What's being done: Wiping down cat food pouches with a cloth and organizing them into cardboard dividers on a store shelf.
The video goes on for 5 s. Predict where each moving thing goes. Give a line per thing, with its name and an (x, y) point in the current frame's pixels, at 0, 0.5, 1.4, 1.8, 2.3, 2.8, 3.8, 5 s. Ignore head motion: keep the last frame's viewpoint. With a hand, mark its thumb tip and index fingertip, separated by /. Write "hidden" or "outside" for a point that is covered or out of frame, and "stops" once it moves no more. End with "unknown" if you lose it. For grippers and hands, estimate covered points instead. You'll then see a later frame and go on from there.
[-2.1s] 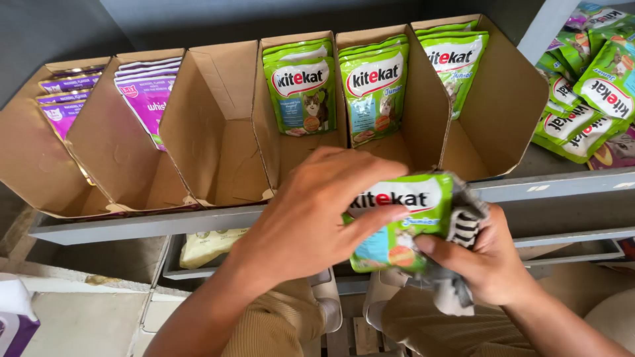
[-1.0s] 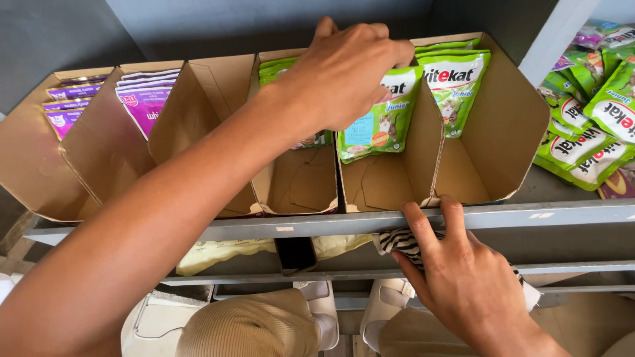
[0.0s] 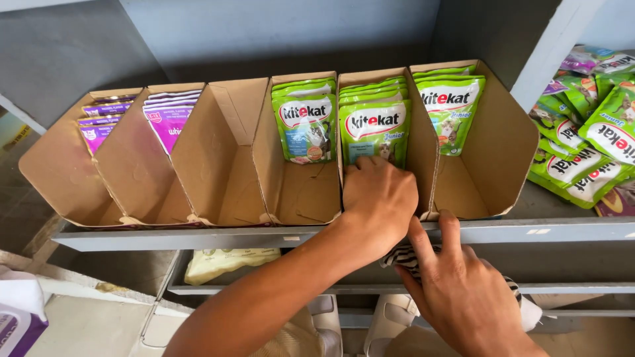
green Kitekat Junior pouch: (375, 137) (374, 135) (372, 134) (370, 133) (374, 132) (353, 131) stops
black and white striped cloth: (427, 264) (413, 265) (415, 266) (416, 266) (417, 266) (490, 287) (457, 292) (488, 284)
left hand: (395, 199)/(381, 190) (395, 175)/(386, 173) (393, 197)/(384, 186) (395, 189)/(389, 167) (400, 188)/(391, 170) (471, 178)/(448, 204) outside outside
right hand: (406, 266)/(420, 217) (405, 269)/(417, 224) (408, 272)/(418, 227) (409, 274)/(416, 225) (410, 271)/(418, 222) (416, 254)/(407, 216) (390, 257)/(391, 255) (418, 259)/(420, 247)

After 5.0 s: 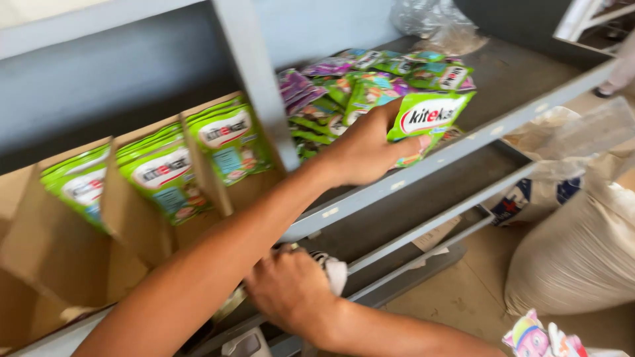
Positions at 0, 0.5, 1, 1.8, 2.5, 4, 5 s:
green Kitekat Junior pouch: (427, 124) (36, 246) (103, 260) (136, 251) (140, 259) (141, 257) (130, 259)
black and white striped cloth: (325, 270) (241, 284) (293, 212) (177, 274) (184, 256) (187, 256) (197, 253)
left hand: (417, 145)/(423, 123) (93, 246)/(122, 219) (127, 259)/(165, 237) (120, 263)/(186, 237) (120, 263)/(197, 229) (130, 264)/(192, 230) (112, 268)/(189, 225)
right hand: (260, 276)/(261, 263) (238, 294)/(231, 251) (289, 256)/(276, 219) (174, 333)/(143, 270) (184, 317)/(154, 253) (181, 312)/(162, 251) (195, 305)/(172, 243)

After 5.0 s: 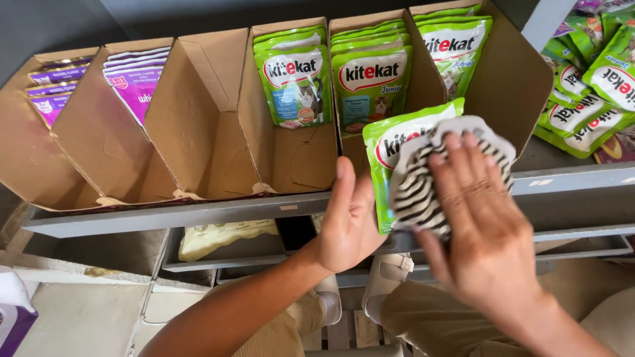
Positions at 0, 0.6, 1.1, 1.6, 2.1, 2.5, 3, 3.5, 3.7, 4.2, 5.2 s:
green Kitekat Junior pouch: (415, 164) (429, 178) (427, 169) (426, 168) (421, 170) (422, 169) (400, 143) (396, 129) (383, 145) (380, 128) (338, 123)
black and white striped cloth: (449, 180) (451, 176) (417, 203) (438, 185) (434, 175) (444, 166) (405, 162) (391, 157) (400, 146) (390, 177) (400, 182)
left hand: (345, 163)/(425, 146) (365, 175)/(448, 168) (353, 171)/(425, 163) (347, 163)/(429, 153) (352, 164)/(430, 158) (351, 160)/(438, 146) (328, 148)/(401, 127) (318, 155)/(364, 126) (304, 151)/(391, 120) (340, 155)/(383, 132) (298, 131)/(360, 90)
right hand: (413, 231)/(430, 160) (415, 229)/(434, 155) (399, 251)/(404, 183) (405, 238)/(416, 167) (403, 231)/(413, 167) (406, 212)/(430, 149) (385, 216)/(392, 179) (362, 204)/(371, 141) (374, 190)/(387, 127) (374, 230)/(368, 172) (384, 233)/(377, 179)

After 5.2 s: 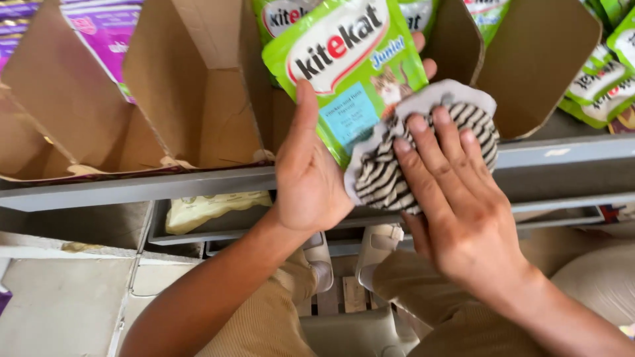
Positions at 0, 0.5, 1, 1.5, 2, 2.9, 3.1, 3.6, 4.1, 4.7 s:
green Kitekat Junior pouch: (352, 77) (366, 73) (379, 81) (369, 77) (377, 84) (445, 128) (439, 145) (430, 130) (420, 114) (369, 94)
black and white striped cloth: (422, 151) (403, 176) (431, 147) (409, 161) (480, 113) (436, 162) (466, 143) (458, 139) (412, 188) (521, 115)
left hand: (306, 85)/(380, 38) (311, 93)/(363, 59) (325, 91)/(374, 58) (322, 95)/(379, 64) (334, 91)/(404, 52) (341, 131)/(443, 130) (353, 131)/(460, 123) (354, 132)/(445, 122) (313, 116)/(414, 114) (296, 102)/(377, 43)
right hand: (398, 209)/(397, 147) (400, 224)/(381, 167) (409, 210)/(403, 146) (403, 214)/(389, 155) (471, 166)/(480, 98) (392, 218)/(417, 142) (414, 196)/(443, 125) (411, 203)/(430, 126) (393, 240)/(371, 194) (515, 157)/(531, 86)

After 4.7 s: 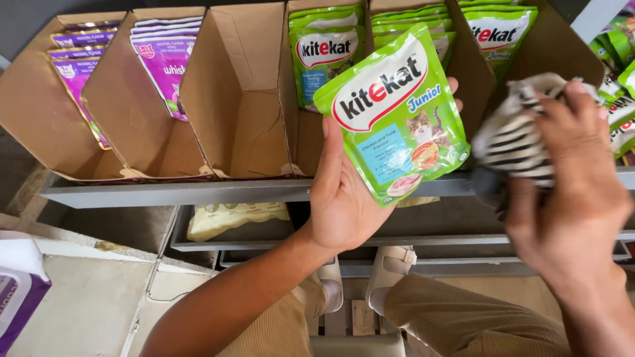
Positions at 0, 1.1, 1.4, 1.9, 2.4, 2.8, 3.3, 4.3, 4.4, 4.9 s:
green Kitekat Junior pouch: (393, 115) (434, 146) (443, 147) (447, 149) (451, 149) (455, 152) (438, 147) (448, 162) (438, 173) (432, 138)
black and white striped cloth: (526, 137) (465, 225) (466, 166) (434, 180) (450, 177) (444, 180) (454, 185) (438, 183) (462, 159) (428, 183)
left hand: (332, 119)/(401, 74) (347, 132)/(446, 131) (356, 142)/(445, 139) (357, 146)/(441, 152) (370, 148)/(452, 148) (370, 150)/(453, 147) (352, 136)/(448, 136) (375, 150)/(446, 146) (378, 152)/(460, 148) (347, 132)/(437, 134)
right hand: (522, 173)/(534, 113) (469, 257)/(489, 211) (407, 222)/(433, 163) (400, 229)/(406, 174) (416, 221)/(432, 158) (416, 230)/(429, 166) (426, 225)/(439, 166) (414, 233)/(416, 166) (427, 214)/(439, 146) (415, 232)/(417, 169)

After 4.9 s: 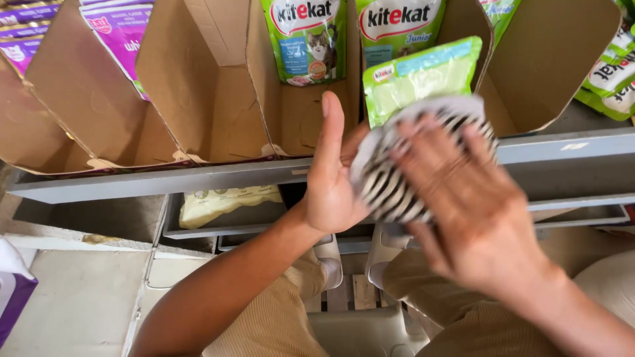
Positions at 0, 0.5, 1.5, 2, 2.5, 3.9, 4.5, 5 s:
green Kitekat Junior pouch: (422, 107) (423, 114) (422, 105) (402, 102) (420, 103) (360, 83) (364, 79) (391, 90)
black and white striped cloth: (419, 159) (441, 156) (430, 178) (447, 137) (435, 154) (452, 145) (444, 148) (407, 202)
left hand: (326, 105)/(428, 103) (345, 108)/(434, 100) (366, 130)/(398, 112) (353, 107)/(414, 83) (365, 123)/(399, 102) (317, 81)/(385, 33) (320, 86)/(385, 34) (334, 105)/(379, 81)
right hand: (406, 213)/(406, 143) (412, 203)/(427, 131) (406, 227)/(402, 160) (421, 197)/(427, 121) (411, 216)/(400, 152) (423, 211)/(417, 143) (424, 219)/(408, 150) (389, 245)/(368, 199)

